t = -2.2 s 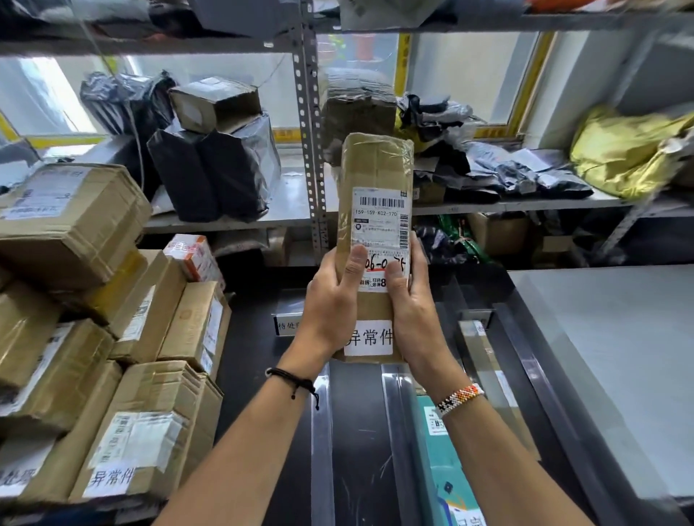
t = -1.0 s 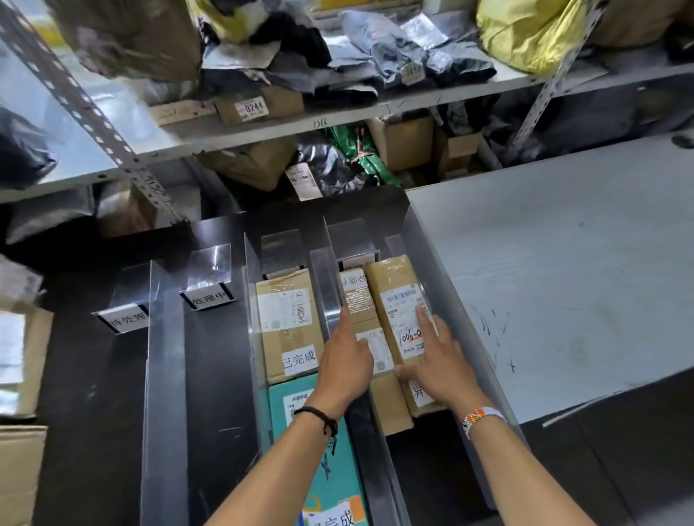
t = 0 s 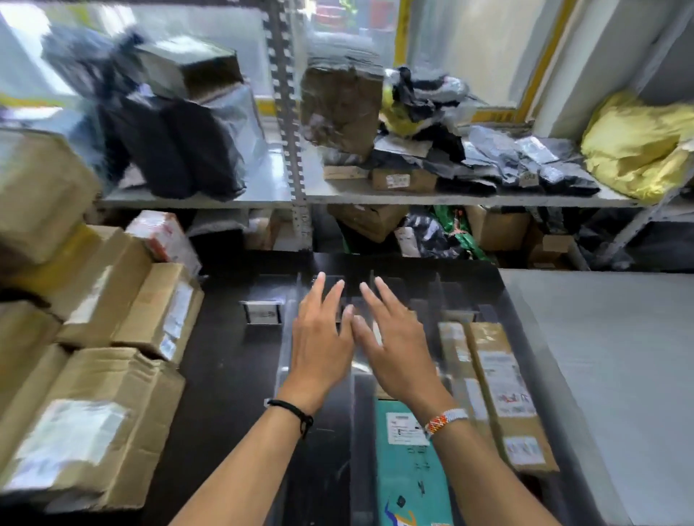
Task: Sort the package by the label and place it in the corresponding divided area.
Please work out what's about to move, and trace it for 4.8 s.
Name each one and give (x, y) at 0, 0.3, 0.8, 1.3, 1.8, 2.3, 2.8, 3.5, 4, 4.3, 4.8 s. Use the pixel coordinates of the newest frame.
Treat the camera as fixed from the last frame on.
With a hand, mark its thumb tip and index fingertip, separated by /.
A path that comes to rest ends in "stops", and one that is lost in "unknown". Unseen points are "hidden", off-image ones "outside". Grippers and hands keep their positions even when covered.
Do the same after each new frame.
medium cardboard box labeled 异常件: (38, 197) (38, 197) (38, 197) (33, 176) (66, 97) (236, 190) (301, 291) (320, 167) (401, 191) (510, 251) (487, 322)
left hand: (347, 308)/(339, 280) (192, 324)/(182, 300) (32, 363)/(31, 331) outside outside (130, 190)/(115, 128) (252, 271)/(293, 207) (222, 130)/(238, 118) (353, 172)/(351, 164) (499, 243)/(475, 237) (484, 310)/(481, 327)
right hand: (355, 314)/(363, 281) (203, 331)/(214, 292) (30, 361)/(55, 310) outside/(58, 206) outside/(70, 101) (208, 247)/(259, 165) (283, 288)/(243, 182) (320, 175)/(351, 134) (425, 204)/(442, 182) (556, 264)/(557, 247) (524, 310)/(520, 313)

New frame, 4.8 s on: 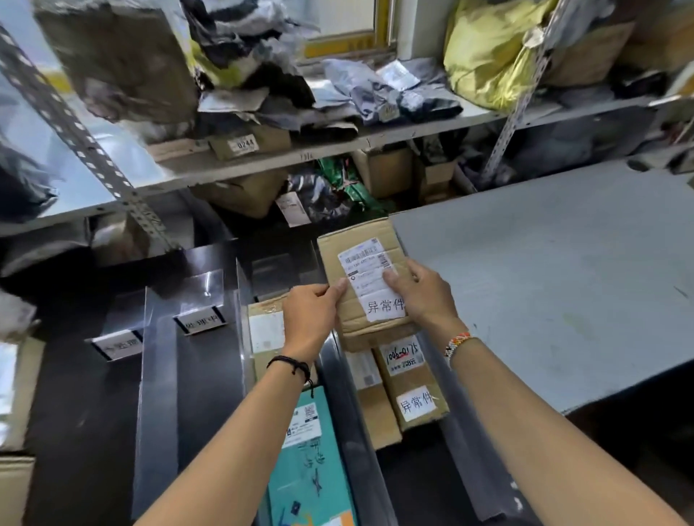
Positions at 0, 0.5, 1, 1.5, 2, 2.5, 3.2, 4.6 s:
left hand: (344, 278)/(348, 297) (335, 279)/(325, 291) (170, 254)/(130, 221) outside unknown
right hand: (385, 267)/(385, 269) (376, 275)/(384, 271) (191, 270)/(211, 216) outside unknown

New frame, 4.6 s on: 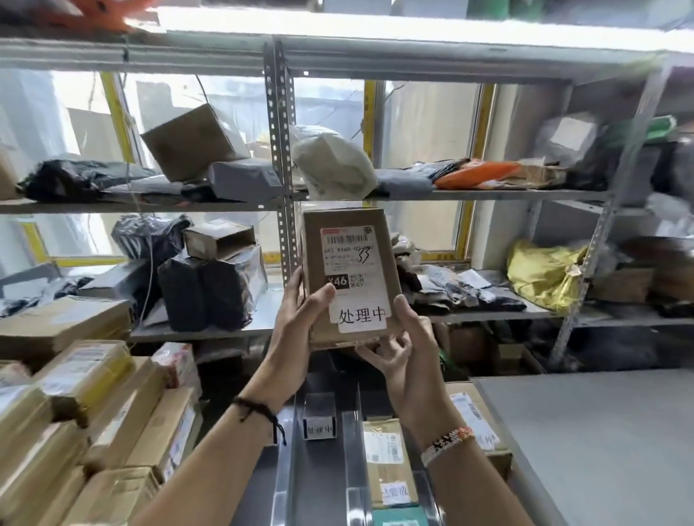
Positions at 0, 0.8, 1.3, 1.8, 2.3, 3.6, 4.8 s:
cardboard box labeled X46 and 处理中: (350, 277) (299, 317) (307, 387) (321, 445) (315, 457) stops
left hand: (335, 292)/(327, 266) (282, 334)/(283, 313) (295, 401)/(283, 380) (288, 460)/(295, 455) (287, 461)/(298, 450) outside (7, 253)/(45, 212)
right hand: (387, 300)/(385, 309) (319, 343)/(336, 330) (278, 382)/(331, 345) (290, 432)/(330, 402) (296, 424)/(324, 413) outside (144, 264)/(158, 261)

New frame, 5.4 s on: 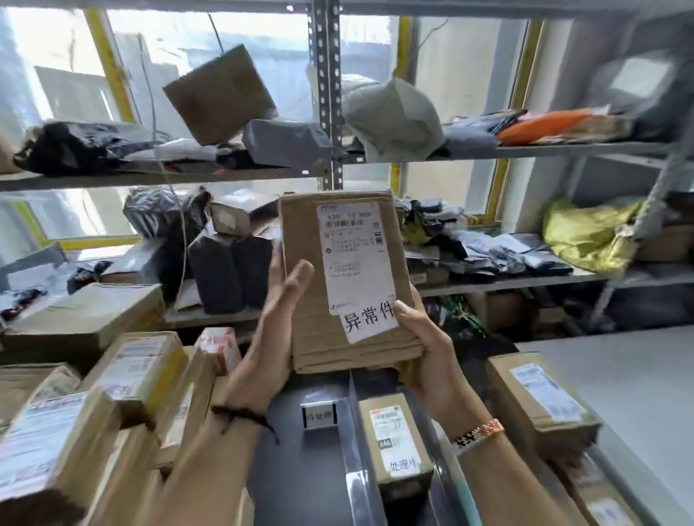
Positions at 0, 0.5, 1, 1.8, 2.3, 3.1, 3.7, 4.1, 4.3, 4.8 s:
large worn cardboard box labeled 异常件: (349, 280) (463, 331) (637, 416) (621, 499) (605, 493) stops
small box with white label 已完成: (54, 452) (54, 452) (54, 452) (54, 452) (54, 452) (54, 452) (54, 452) (67, 423) (99, 379) (272, 345)
left hand: (307, 263)/(297, 242) (434, 322)/(412, 297) (615, 403)/(571, 372) (601, 470)/(591, 499) (578, 464)/(556, 471) (341, 363)/(320, 343) (45, 402)/(27, 384) (17, 410)/(30, 396) (44, 365)/(52, 346) (244, 344)/(236, 317)
right hand: (389, 308)/(378, 278) (508, 360)/(487, 336) (684, 419)/(656, 399) (643, 477)/(628, 482) (614, 457)/(615, 458) (347, 363)/(349, 330) (74, 414)/(119, 376) (83, 417)/(90, 399) (134, 375)/(142, 345) (290, 349)/(306, 316)

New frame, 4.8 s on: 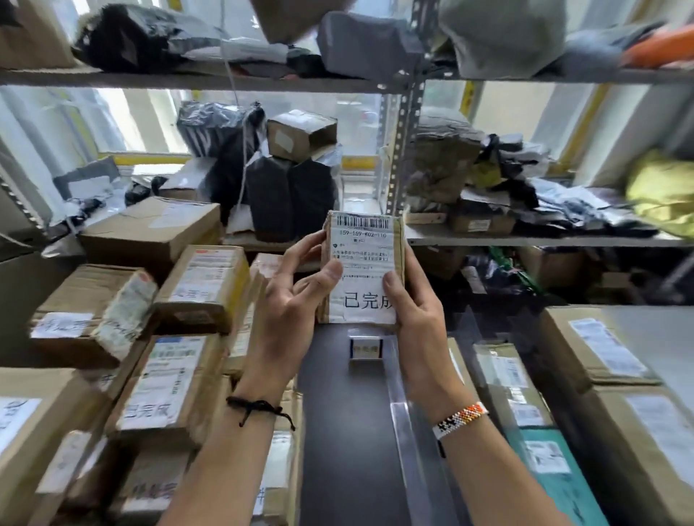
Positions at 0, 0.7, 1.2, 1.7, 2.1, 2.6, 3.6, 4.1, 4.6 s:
small box with white label 已完成: (362, 269) (548, 317) (528, 342) (512, 353) stops
yellow-taped cardboard box labeled 处理中: (203, 285) (203, 285) (203, 285) (203, 285) (203, 285) (203, 285) (234, 262) (333, 251) (429, 275)
left hand: (337, 264)/(326, 235) (535, 314)/(513, 293) (526, 350)/(525, 337) (506, 361)/(523, 362) (480, 332)/(468, 322) (302, 297)/(296, 287) (185, 259)/(177, 238) (311, 242)/(304, 229) (420, 266)/(390, 249)
right hand: (382, 275)/(394, 243) (547, 323)/(581, 282) (518, 362)/(549, 315) (502, 360)/(528, 332) (500, 325)/(522, 299) (315, 300)/(335, 264) (243, 265)/(259, 241) (357, 267)/(366, 234) (445, 290)/(475, 241)

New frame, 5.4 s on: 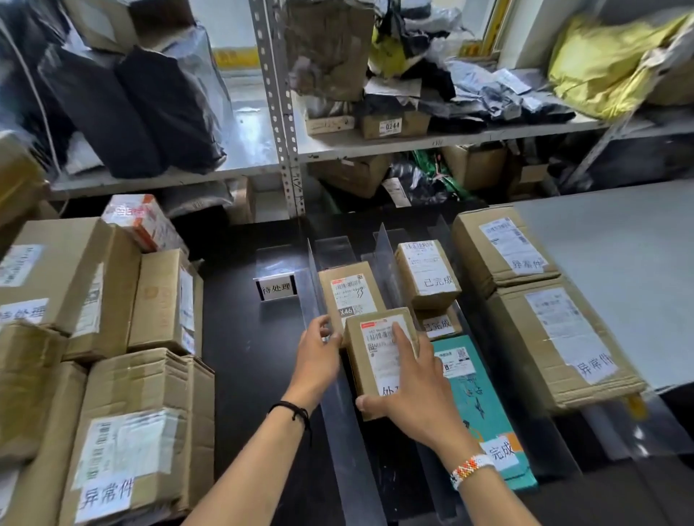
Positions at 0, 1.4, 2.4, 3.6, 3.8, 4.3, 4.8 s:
yellow-taped cardboard box labeled 处理中: (384, 356) (374, 385) stops
small box with blue-marked label 已完成: (26, 388) (26, 388) (30, 374) (308, 269) (382, 277) (466, 329) (444, 339)
left hand: (338, 329)/(335, 315) (224, 299)/(217, 278) outside (263, 266)/(248, 218) (355, 271)/(342, 229) (457, 323)/(447, 286) (463, 327)/(467, 302)
right hand: (355, 397)/(400, 318) (227, 305)/(252, 263) outside (326, 275)/(339, 229) (402, 276)/(420, 241) (496, 312)/(503, 282) (474, 323)/(476, 291)

